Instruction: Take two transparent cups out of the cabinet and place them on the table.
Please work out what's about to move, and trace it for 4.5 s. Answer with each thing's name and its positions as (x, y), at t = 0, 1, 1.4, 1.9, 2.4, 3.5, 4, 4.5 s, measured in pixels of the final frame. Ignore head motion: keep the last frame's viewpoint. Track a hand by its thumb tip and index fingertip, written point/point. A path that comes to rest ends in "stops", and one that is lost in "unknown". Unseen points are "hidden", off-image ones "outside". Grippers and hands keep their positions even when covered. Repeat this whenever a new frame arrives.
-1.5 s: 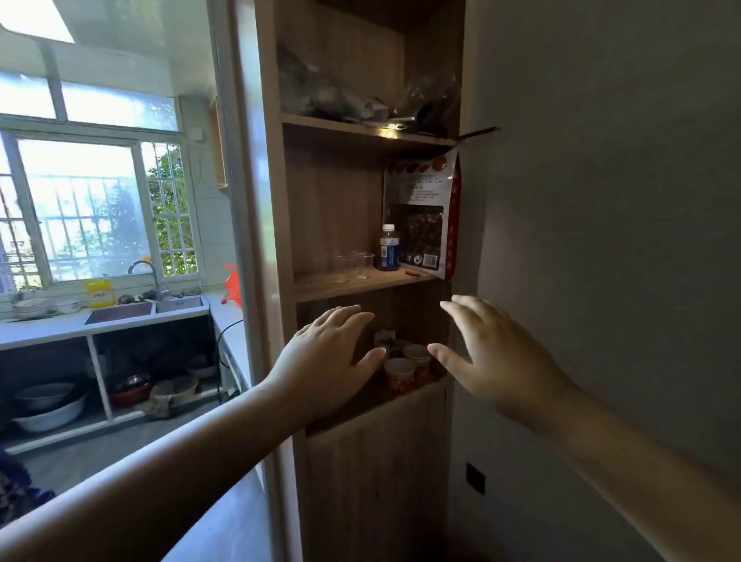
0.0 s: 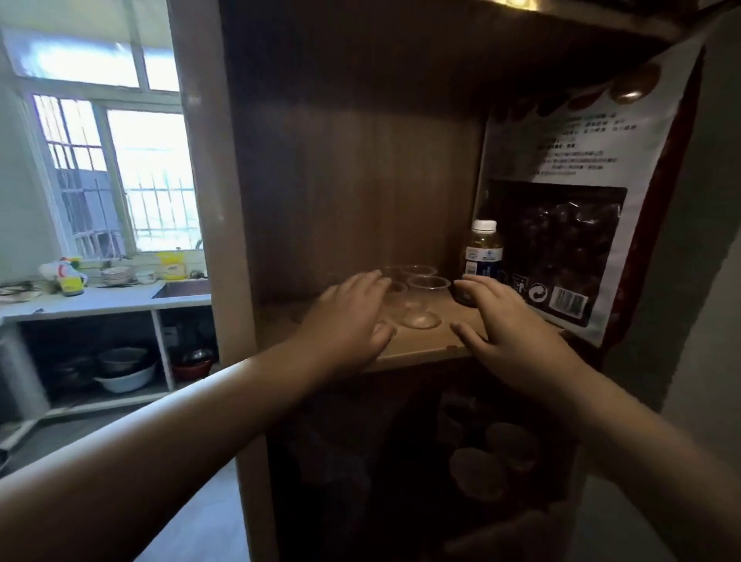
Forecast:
transparent plastic cup: (389, 301) (374, 305) (294, 369) hidden hidden hidden hidden hidden
transparent plastic cup: (425, 300) (429, 295) (346, 356) hidden hidden hidden hidden hidden
left hand: (399, 319)/(394, 267) (389, 312)/(391, 304) (300, 370)/(294, 373) unknown
right hand: (448, 320)/(451, 272) (430, 312)/(416, 303) (352, 355)/(352, 354) unknown

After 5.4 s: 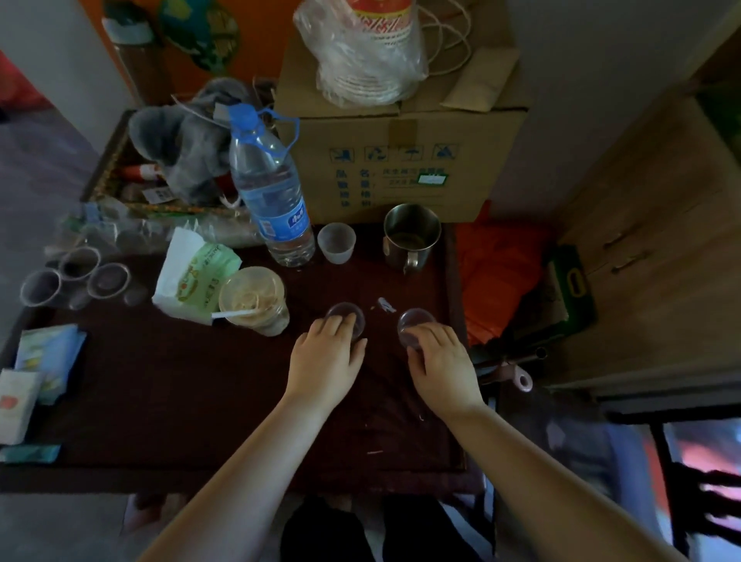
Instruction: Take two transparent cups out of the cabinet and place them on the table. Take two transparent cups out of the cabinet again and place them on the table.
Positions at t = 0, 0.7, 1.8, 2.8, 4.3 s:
left hand: (362, 339)/(349, 315) outside unknown
right hand: (412, 347)/(408, 328) outside unknown

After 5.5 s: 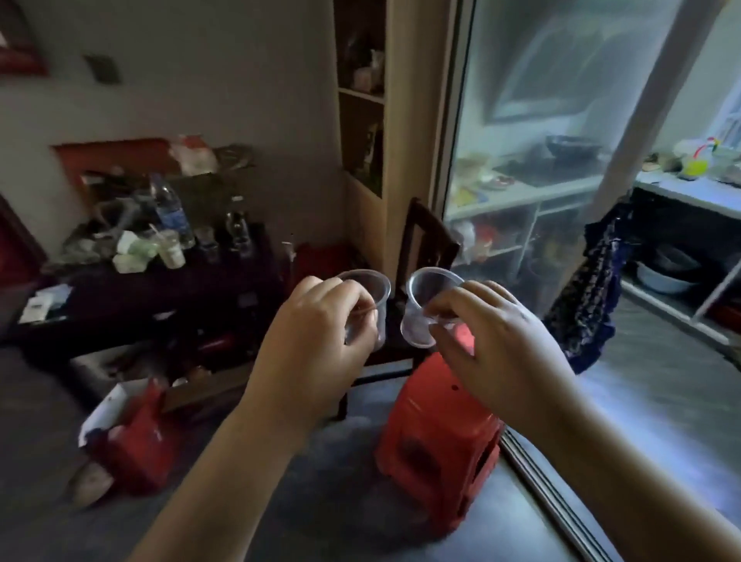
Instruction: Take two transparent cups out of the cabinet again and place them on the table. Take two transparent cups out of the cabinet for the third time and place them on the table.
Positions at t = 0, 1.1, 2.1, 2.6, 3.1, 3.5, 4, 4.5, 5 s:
transparent plastic cup: (364, 307) (200, 242) (205, 242) (214, 250) (213, 250) (202, 231) hidden hidden hidden
transparent plastic cup: (430, 306) (234, 232) (236, 235) (241, 249) (238, 247) (222, 229) hidden hidden hidden
left hand: (370, 313)/(368, 316) (205, 242)/(206, 244) (208, 247)/(211, 244) (219, 256)/(220, 251) (218, 255)/(218, 250) (204, 237)/(206, 229) (214, 178)/(222, 170) (261, 158)/(302, 149) (352, 290)/(501, 244)
right hand: (434, 329)/(430, 312) (235, 243)/(229, 234) (237, 242)/(233, 237) (246, 255)/(238, 251) (244, 253)/(236, 248) (228, 232)/(228, 226) (224, 180)/(238, 177) (259, 165)/(303, 153) (302, 337)/(566, 350)

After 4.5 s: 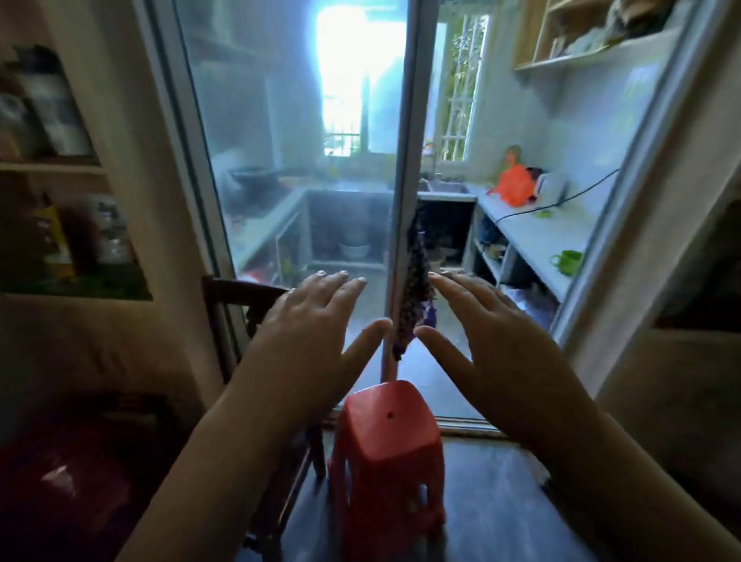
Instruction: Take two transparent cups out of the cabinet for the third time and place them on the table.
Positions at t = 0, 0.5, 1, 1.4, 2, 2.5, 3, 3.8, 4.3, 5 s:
transparent plastic cup: hidden hidden (721, 166) (721, 166) (721, 166) (721, 166) (725, 165) outside (731, 189) (626, 324)
transparent plastic cup: hidden hidden (739, 166) (739, 166) (739, 166) (739, 166) (740, 164) outside outside (630, 304)
left hand: (392, 314)/(367, 269) outside outside outside outside outside outside outside outside (711, 310)/(709, 318)
right hand: (416, 324)/(427, 271) outside outside outside outside outside outside outside outside (703, 301)/(687, 302)

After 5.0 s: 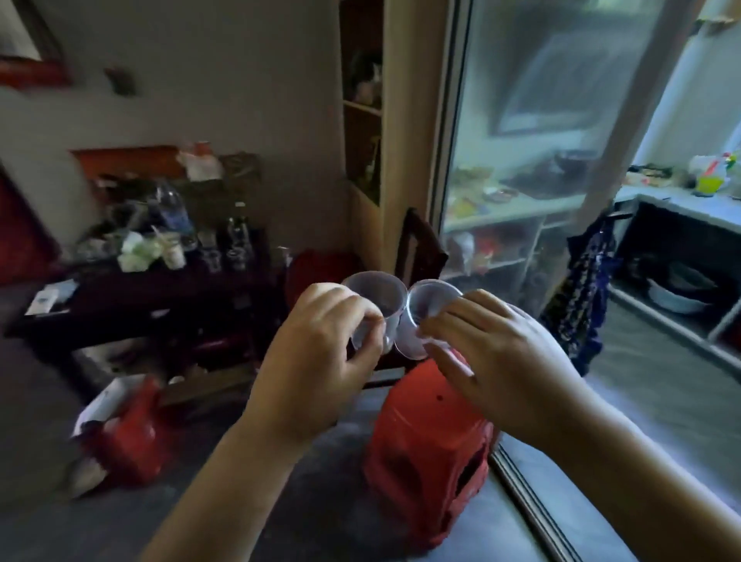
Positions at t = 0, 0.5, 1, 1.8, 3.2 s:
transparent plastic cup: (374, 308) (257, 302) (260, 249) (211, 249) (216, 274)
transparent plastic cup: (426, 317) (296, 301) (286, 250) (232, 248) (242, 273)
left hand: (381, 323)/(376, 330) (259, 297)/(257, 308) (265, 242)/(262, 248) (207, 242)/(210, 242) (208, 271)/(214, 266)
right hand: (426, 339)/(419, 330) (296, 311)/(293, 306) (291, 252)/(285, 246) (233, 245)/(228, 243) (243, 270)/(235, 266)

